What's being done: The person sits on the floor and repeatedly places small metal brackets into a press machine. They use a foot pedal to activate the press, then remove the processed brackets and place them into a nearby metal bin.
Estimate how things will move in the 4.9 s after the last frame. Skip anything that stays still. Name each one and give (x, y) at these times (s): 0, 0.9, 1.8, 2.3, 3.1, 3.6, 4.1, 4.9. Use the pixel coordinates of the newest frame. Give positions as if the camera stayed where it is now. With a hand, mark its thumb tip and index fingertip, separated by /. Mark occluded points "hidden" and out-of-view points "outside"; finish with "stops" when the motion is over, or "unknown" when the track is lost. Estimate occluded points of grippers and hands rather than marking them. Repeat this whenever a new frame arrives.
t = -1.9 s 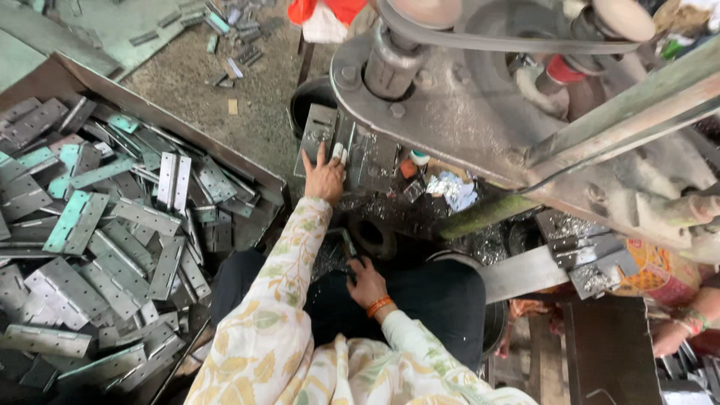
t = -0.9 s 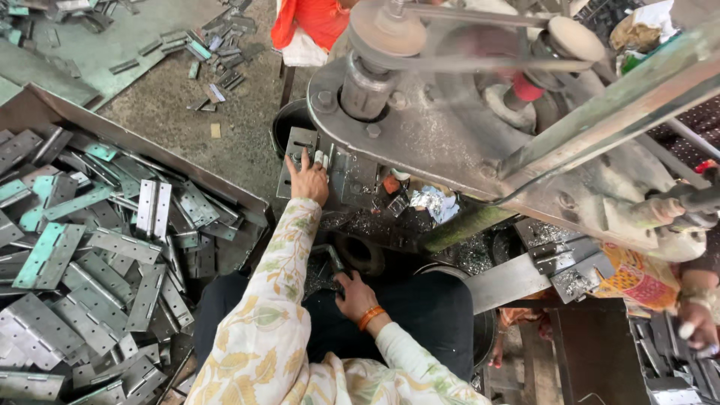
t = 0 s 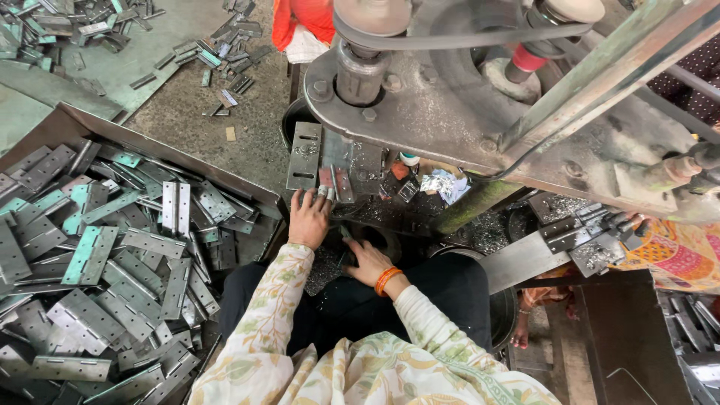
bent metal lever handle: (345, 237) (352, 232) (351, 251) (346, 238) (348, 243) (348, 238) (349, 245) (352, 238)
steel butt hinge: (335, 185) (342, 187) (338, 169) (336, 160) (337, 153) (338, 150) (336, 145) hidden
steel butt hinge: (175, 289) (175, 289) (175, 289) (175, 289) (175, 289) (175, 289) (175, 289) (183, 270)
left hand: (326, 210)/(327, 196) (331, 207)/(326, 179) (335, 195)/(329, 179) (328, 184)/(326, 174) (331, 174)/(332, 163) (333, 177)/(330, 166) (328, 166)/(326, 160) (191, 283)/(185, 271)
right hand: (345, 270)/(346, 239) (351, 214)/(351, 194) (352, 282)/(351, 258) (353, 265)/(353, 241) (352, 278)/(353, 253) (353, 271)/(352, 244) (351, 280)/(349, 259) (357, 262)/(357, 243)

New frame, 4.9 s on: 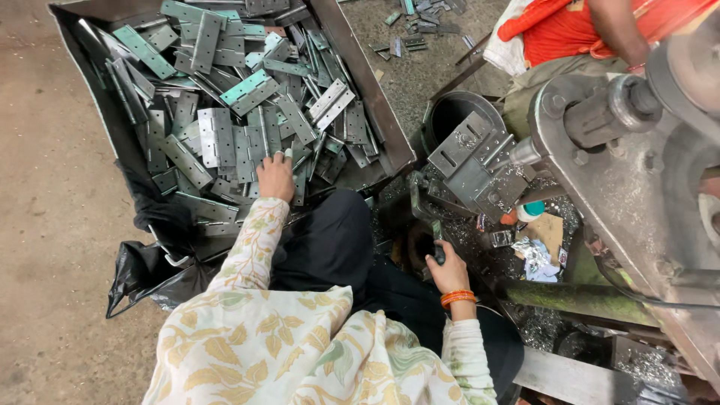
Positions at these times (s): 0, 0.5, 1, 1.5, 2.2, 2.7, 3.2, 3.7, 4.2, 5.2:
bent metal lever handle: (436, 233) (435, 232) (434, 227) (435, 229) (420, 244) (425, 234) (427, 223) (426, 232) (420, 238) (430, 228)
steel butt hinge: (294, 159) (298, 173) (405, 139) (486, 157) (483, 161) (484, 152) (480, 149) (487, 144) (482, 145) (470, 175)
left hand: (286, 172)/(288, 160) (289, 187)/(289, 165) (395, 154)/(389, 130) (454, 200)/(462, 173) (452, 193)/(456, 174) (457, 172)/(456, 160) (452, 170)/(455, 160) (460, 167)/(464, 156) (461, 157)/(463, 149) (434, 197)/(443, 185)
right hand: (428, 255)/(438, 240) (425, 256)/(434, 240) (421, 252)/(431, 236) (421, 254)/(435, 233) (401, 270)/(415, 251) (410, 262)/(422, 244) (418, 255)/(430, 235) (411, 259)/(423, 243) (404, 268)/(419, 248) (417, 258)/(431, 239)

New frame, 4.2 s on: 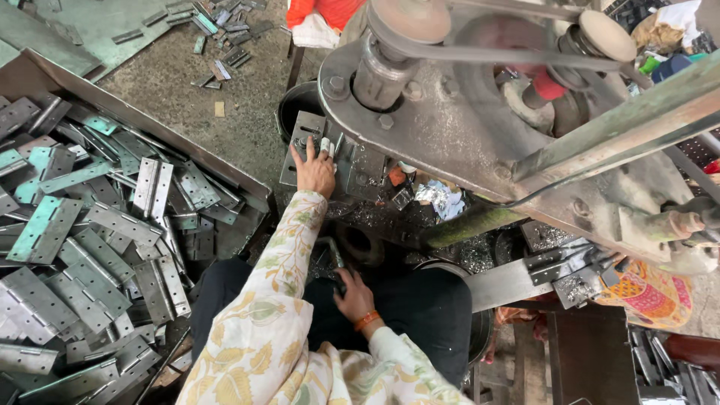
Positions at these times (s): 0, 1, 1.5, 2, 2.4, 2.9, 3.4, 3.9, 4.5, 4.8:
bent metal lever handle: (336, 256) (338, 244) (345, 243) (345, 243) (339, 238) (340, 248) (344, 254) (335, 241) (335, 242) (337, 254)
steel butt hinge: (338, 151) (334, 185) (343, 208) (340, 184) (338, 169) (340, 168) (346, 160) (338, 149) stops
left hand: (331, 167)/(330, 157) (323, 219)/(325, 202) (320, 207)/(314, 197) (332, 212)/(324, 185) (329, 200)/(327, 183) (331, 197)/(328, 179) (329, 183)/(328, 170) (331, 170)/(331, 163) (331, 175)/(330, 163) (331, 167)/(327, 161)
right hand: (335, 293)/(338, 267) (339, 280)/(343, 254) (363, 224)/(370, 209) (346, 217)/(346, 202) (343, 272)/(346, 246) (342, 286)/(343, 261) (338, 289)/(341, 267) (337, 279)/(338, 255) (339, 272)/(340, 252) (335, 289)/(335, 265)

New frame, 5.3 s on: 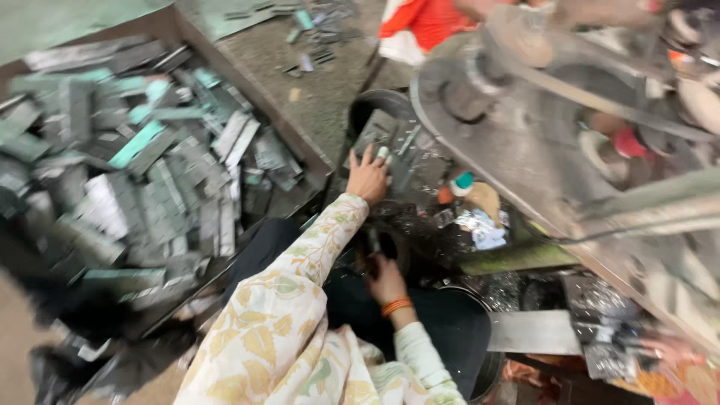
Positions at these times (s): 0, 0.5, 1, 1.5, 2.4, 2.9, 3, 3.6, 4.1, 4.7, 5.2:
bent metal lever handle: (374, 244) (383, 243) (383, 240) (378, 232) (377, 239) (376, 230) (374, 231) (384, 225) (367, 228) (376, 234) (375, 228)
steel butt hinge: (217, 227) (219, 226) (224, 218) (374, 153) (401, 156) (396, 161) (394, 161) (410, 158) (390, 151) (400, 148) (402, 146)
left hand: (389, 177)/(390, 156) (233, 234)/(219, 212) (220, 226)/(209, 206) (364, 173)/(359, 150) (377, 189)/(383, 175) (373, 185)/(372, 182) (377, 181)/(375, 177) (385, 165)/(387, 160) (371, 162)/(377, 149) (382, 165)/(383, 158) (384, 160)/(385, 157)
right hand: (368, 275)/(376, 253) (377, 266)/(382, 249) (375, 264)/(381, 248) (371, 262)/(376, 242) (369, 272)/(376, 251) (371, 264)/(378, 243) (371, 262)/(377, 243) (369, 257)/(377, 238) (352, 262)/(362, 244) (365, 265)/(371, 246) (368, 262)/(376, 241)

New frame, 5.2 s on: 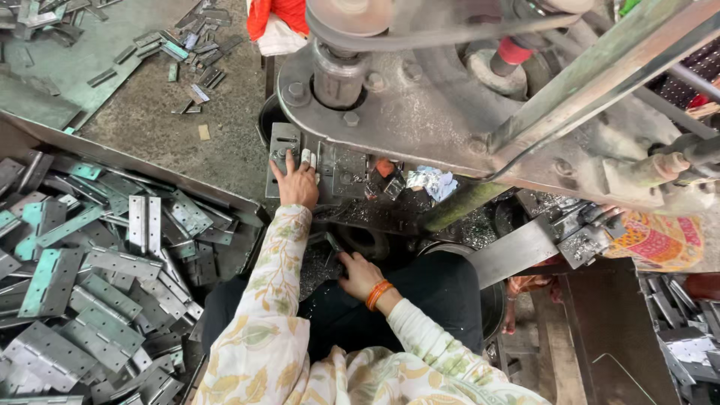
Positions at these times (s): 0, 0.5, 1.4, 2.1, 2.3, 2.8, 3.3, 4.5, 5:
bent metal lever handle: (334, 245) (339, 254) (334, 247) (333, 242) (333, 243) (338, 243) (334, 250) (337, 258) (339, 263)
steel butt hinge: (318, 158) (320, 166) (317, 167) (320, 184) (319, 186) (320, 215) (330, 208) (316, 176) (316, 171)
left hand: (310, 177)/(311, 171) (312, 171)/(312, 164) (312, 173)/(310, 166) (316, 224)/(308, 202) (311, 221)/(307, 201) (302, 206)/(302, 192) (295, 209)/(296, 193) (307, 211)/(308, 198) (314, 196)/(309, 186)
right hand: (341, 281)/(340, 257) (344, 292)/(341, 270) (336, 284)/(336, 263) (335, 280)/(335, 256) (337, 279)/(337, 256) (333, 273)/(338, 249) (353, 225)/(360, 207) (341, 294)/(338, 272) (343, 295)/(340, 275)

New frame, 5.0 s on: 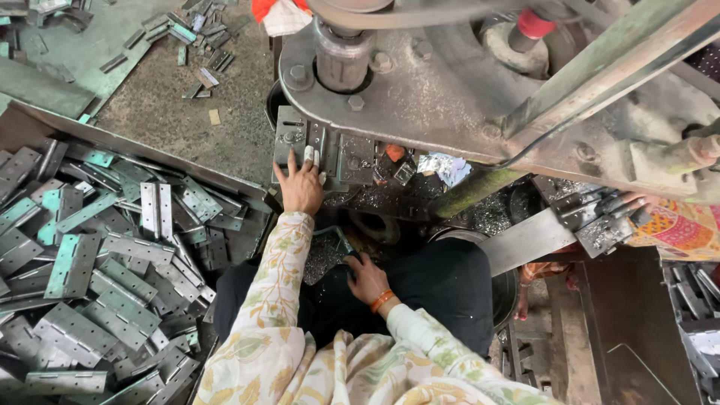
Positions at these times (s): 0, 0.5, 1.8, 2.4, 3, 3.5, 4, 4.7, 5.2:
steel butt hinge: (138, 250) (138, 250) (138, 250) (129, 262) (146, 251) (187, 215) (321, 165) (318, 155) (314, 150)
left hand: (321, 178)/(316, 167) (317, 175)/(317, 167) (323, 177)/(316, 154) (179, 261)/(147, 262) (170, 269)/(147, 252) (209, 223)/(190, 215) (322, 213)/(323, 186) (324, 192)/(317, 177) (317, 181)/(313, 175)

